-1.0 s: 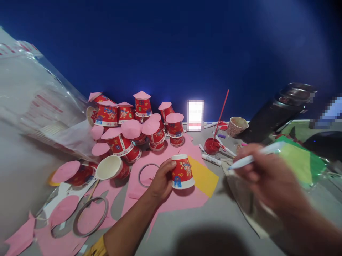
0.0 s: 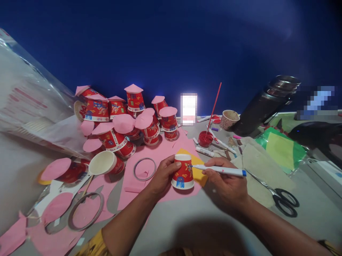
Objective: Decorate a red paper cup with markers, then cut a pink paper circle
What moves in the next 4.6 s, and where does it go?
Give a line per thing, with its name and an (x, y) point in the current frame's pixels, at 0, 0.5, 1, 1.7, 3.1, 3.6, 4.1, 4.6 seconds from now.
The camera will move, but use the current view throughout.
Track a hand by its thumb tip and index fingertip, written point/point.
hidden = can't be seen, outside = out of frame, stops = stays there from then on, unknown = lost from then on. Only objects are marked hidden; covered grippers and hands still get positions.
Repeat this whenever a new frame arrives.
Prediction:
right hand: (207, 168)/(205, 168) (205, 170)/(202, 168) (202, 169)/(200, 169) stops

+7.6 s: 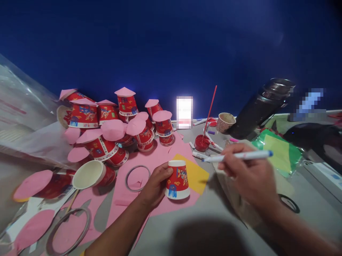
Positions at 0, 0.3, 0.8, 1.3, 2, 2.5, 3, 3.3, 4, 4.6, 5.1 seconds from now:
white marker with blue end: hidden (218, 181) (212, 183) (210, 183) (213, 181) (214, 181) (214, 181) (213, 181) (211, 184) (211, 195) (207, 199)
left hand: (176, 169)/(182, 166) (179, 173)/(186, 167) (180, 175)/(187, 167) (180, 176)/(187, 167) (179, 177)/(187, 168) (178, 176)/(187, 169) (178, 176)/(185, 169) (178, 176)/(185, 170) (177, 174)/(184, 169) (178, 176)/(185, 169) (178, 177)/(185, 169)

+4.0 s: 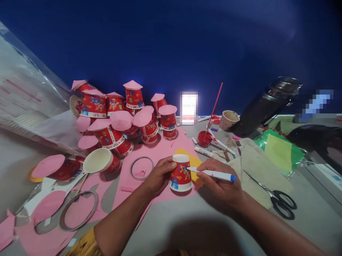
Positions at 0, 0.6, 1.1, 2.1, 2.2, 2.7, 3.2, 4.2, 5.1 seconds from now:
red paper cup: (181, 174) (181, 173) (181, 174) (182, 173) (182, 174) (182, 174) (182, 174) (176, 169) (175, 168)
white marker with blue end: (212, 174) (211, 183) (207, 186) (213, 180) (214, 179) (213, 180) (219, 178) (215, 161) (207, 163)
left hand: (179, 164)/(186, 160) (181, 166)/(187, 161) (181, 167)/(187, 161) (181, 166)/(187, 161) (181, 166)/(188, 161) (181, 167)/(188, 162) (179, 165)/(186, 162) (173, 161)/(180, 156) (172, 159)/(178, 154)
right hand: (199, 171)/(196, 174) (196, 181)/(193, 182) (193, 183)/(191, 184) (199, 175)/(197, 180) (200, 175)/(197, 180) (199, 176)/(196, 181) (205, 173)/(202, 178) (208, 158)/(208, 162) (205, 162)/(202, 165)

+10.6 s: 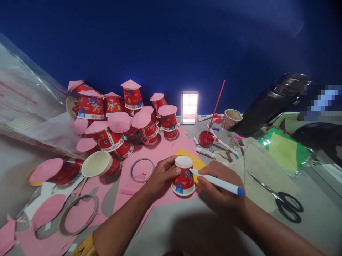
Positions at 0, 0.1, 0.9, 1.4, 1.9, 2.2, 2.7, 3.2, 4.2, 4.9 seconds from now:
red paper cup: (183, 176) (183, 177) (183, 176) (183, 176) (183, 176) (183, 173) (183, 167) (204, 184) (187, 174) (187, 175)
white marker with blue end: (217, 181) (216, 181) (216, 182) (217, 185) (215, 184) (226, 174) (212, 167) (223, 163) (228, 192) (222, 190)
left hand: (184, 172)/(188, 160) (183, 172)/(188, 160) (183, 172)/(188, 160) (184, 171)/(188, 160) (183, 171)/(188, 160) (180, 168)/(182, 157) (174, 163)/(177, 151) (195, 202)/(192, 160) (187, 189)/(181, 156) (190, 190)/(182, 157)
right hand: (200, 174)/(196, 179) (200, 175)/(196, 179) (200, 175)/(196, 179) (199, 178)/(196, 182) (198, 179)/(196, 184) (209, 170)/(206, 166) (205, 165)/(201, 158) (205, 162)/(205, 158) (208, 183)/(207, 189) (205, 184)/(202, 191)

